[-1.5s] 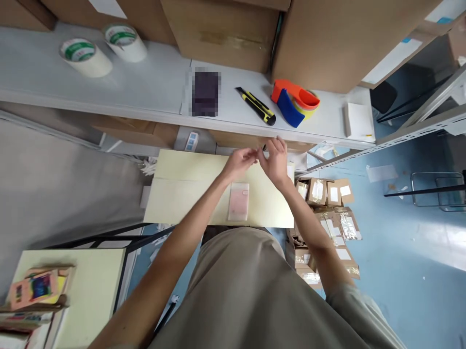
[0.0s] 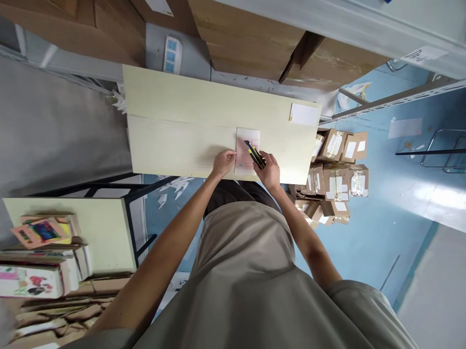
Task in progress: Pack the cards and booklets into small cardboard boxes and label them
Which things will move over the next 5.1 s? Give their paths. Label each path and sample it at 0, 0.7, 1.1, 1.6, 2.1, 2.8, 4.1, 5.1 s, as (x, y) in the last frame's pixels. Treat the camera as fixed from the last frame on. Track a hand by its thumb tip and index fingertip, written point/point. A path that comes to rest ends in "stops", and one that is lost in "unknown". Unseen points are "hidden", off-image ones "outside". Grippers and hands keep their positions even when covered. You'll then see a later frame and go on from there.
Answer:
yellow and black utility knife: (256, 155) (238, 141) (236, 139) (235, 138) (235, 148) (240, 179) outside outside
left hand: (234, 156)/(237, 155) (221, 147)/(233, 137) (221, 146)/(235, 137) (223, 146)/(234, 137) (225, 147)/(234, 138) (231, 148)/(234, 134) (224, 77)/(233, 52) (242, 159)/(238, 153)
right hand: (257, 163)/(257, 152) (238, 148)/(241, 133) (238, 147)/(239, 131) (237, 147)/(236, 131) (239, 159)/(235, 145) (246, 189)/(241, 182) outside (252, 157)/(252, 158)

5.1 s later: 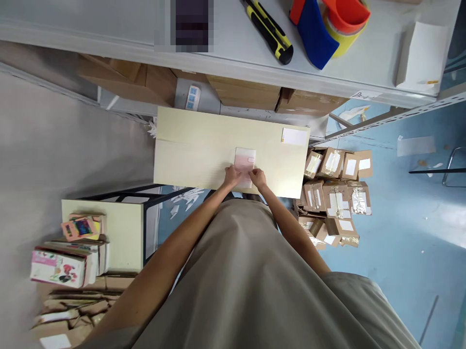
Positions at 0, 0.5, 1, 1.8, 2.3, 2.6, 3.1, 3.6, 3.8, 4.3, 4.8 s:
pink booklet in translucent white wrap: (245, 166) (249, 167) (243, 161) (176, 134) (190, 133) (187, 139) (185, 138) (181, 141) (174, 143) (167, 148) (163, 146)
left hand: (241, 174)/(238, 168) (248, 179)/(248, 175) unknown
right hand: (249, 172)/(250, 173) (255, 174)/(254, 173) (241, 163)/(246, 164) (174, 143)/(193, 129) (180, 134)/(191, 150) (190, 133)/(199, 148) (192, 134)/(195, 143) (176, 144)/(183, 149) (168, 152)/(173, 146) (168, 158)/(180, 149) (166, 150)/(175, 147)

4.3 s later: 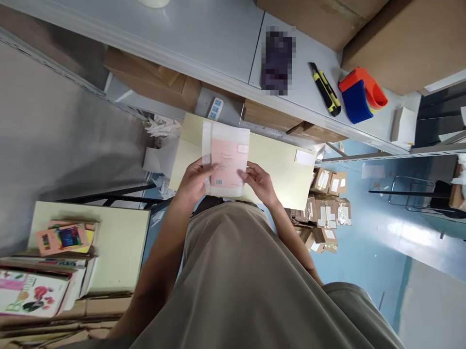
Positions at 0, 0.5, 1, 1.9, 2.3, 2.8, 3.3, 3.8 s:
pink booklet in translucent white wrap: (227, 161) (198, 153) (199, 144) stops
left hand: (221, 165)/(221, 158) (189, 150)/(191, 151) (185, 141)/(190, 140) (160, 226)/(173, 220) (144, 289)/(155, 281) outside outside outside
right hand: (242, 172)/(239, 163) (204, 159)/(208, 156) (205, 149)/(208, 147) (175, 223)/(172, 215) (145, 283)/(148, 267) outside outside outside

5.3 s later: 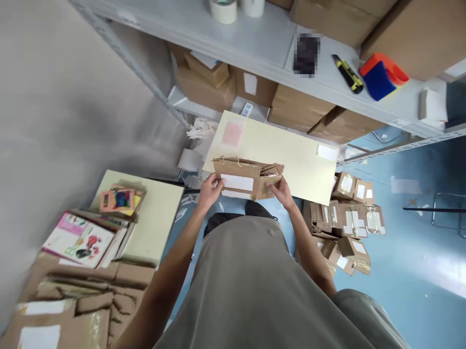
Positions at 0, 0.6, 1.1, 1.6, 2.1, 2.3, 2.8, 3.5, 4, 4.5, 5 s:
small brown cardboard box: (246, 178) (279, 158) (277, 155) (277, 159) (278, 157) (277, 157) (278, 159) (276, 163) (279, 160) (280, 160) (284, 156)
left hand: (225, 179)/(222, 177) (262, 158)/(261, 159) (263, 147)/(258, 151) (266, 153)/(258, 151) (271, 153)/(265, 149) (273, 156)/(265, 145) (272, 158)/(266, 139) (264, 154)/(268, 152) (266, 157)/(268, 153) (270, 155)/(271, 152) (281, 146)/(280, 142)
right hand: (266, 182)/(268, 176) (295, 168)/(299, 155) (295, 162)/(293, 151) unknown

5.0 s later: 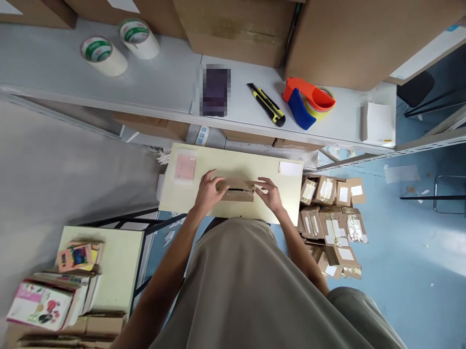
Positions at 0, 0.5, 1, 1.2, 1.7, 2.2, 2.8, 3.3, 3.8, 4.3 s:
orange and blue tape dispenser: (308, 103) (305, 99) (285, 149) (256, 180) (230, 188) (220, 203) (220, 209) (214, 194) (209, 194) (217, 199)
left hand: (226, 185)/(225, 180) (283, 134)/(290, 131) (250, 178)/(252, 174) (242, 193)/(239, 189) (215, 200)/(219, 197) (189, 193)/(204, 193) (198, 197)/(205, 201) (216, 185)/(217, 191) (226, 191)/(225, 187) (228, 200)/(229, 185)
right hand: (253, 186)/(252, 183) (300, 103)/(305, 100) (274, 163)/(279, 148) (243, 192)/(252, 182) (218, 205)/(230, 193) (217, 214)/(224, 205) (210, 213)/(229, 214) (204, 194)/(222, 200) (199, 196)/(217, 200) (207, 201)/(226, 204)

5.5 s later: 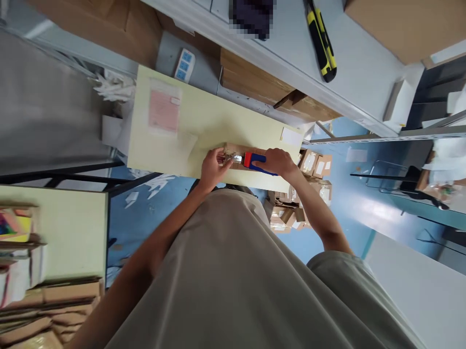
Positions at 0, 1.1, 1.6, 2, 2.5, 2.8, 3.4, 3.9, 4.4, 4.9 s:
small brown cardboard box: (240, 157) (243, 162) (244, 160) (242, 158) (244, 156) (245, 155) (256, 159) (256, 159) (256, 159) (250, 157)
orange and blue tape dispenser: (259, 163) (285, 175) (284, 179) (288, 179) (275, 171) (285, 165) (310, 153) (376, 58) (365, 67) (365, 67)
left hand: (231, 160)/(226, 150) (225, 149)/(224, 150) (227, 145)/(225, 148) (225, 143)/(224, 146) (227, 145)/(225, 147) (229, 144)/(227, 146) (284, 130)/(279, 117) (388, 111)/(405, 79) (242, 135)/(234, 127) (232, 154)/(229, 151)
right hand: (254, 163)/(263, 158) (282, 175)/(291, 180) (281, 178)/(290, 185) (286, 178)/(292, 183) (273, 172)/(279, 173) unknown

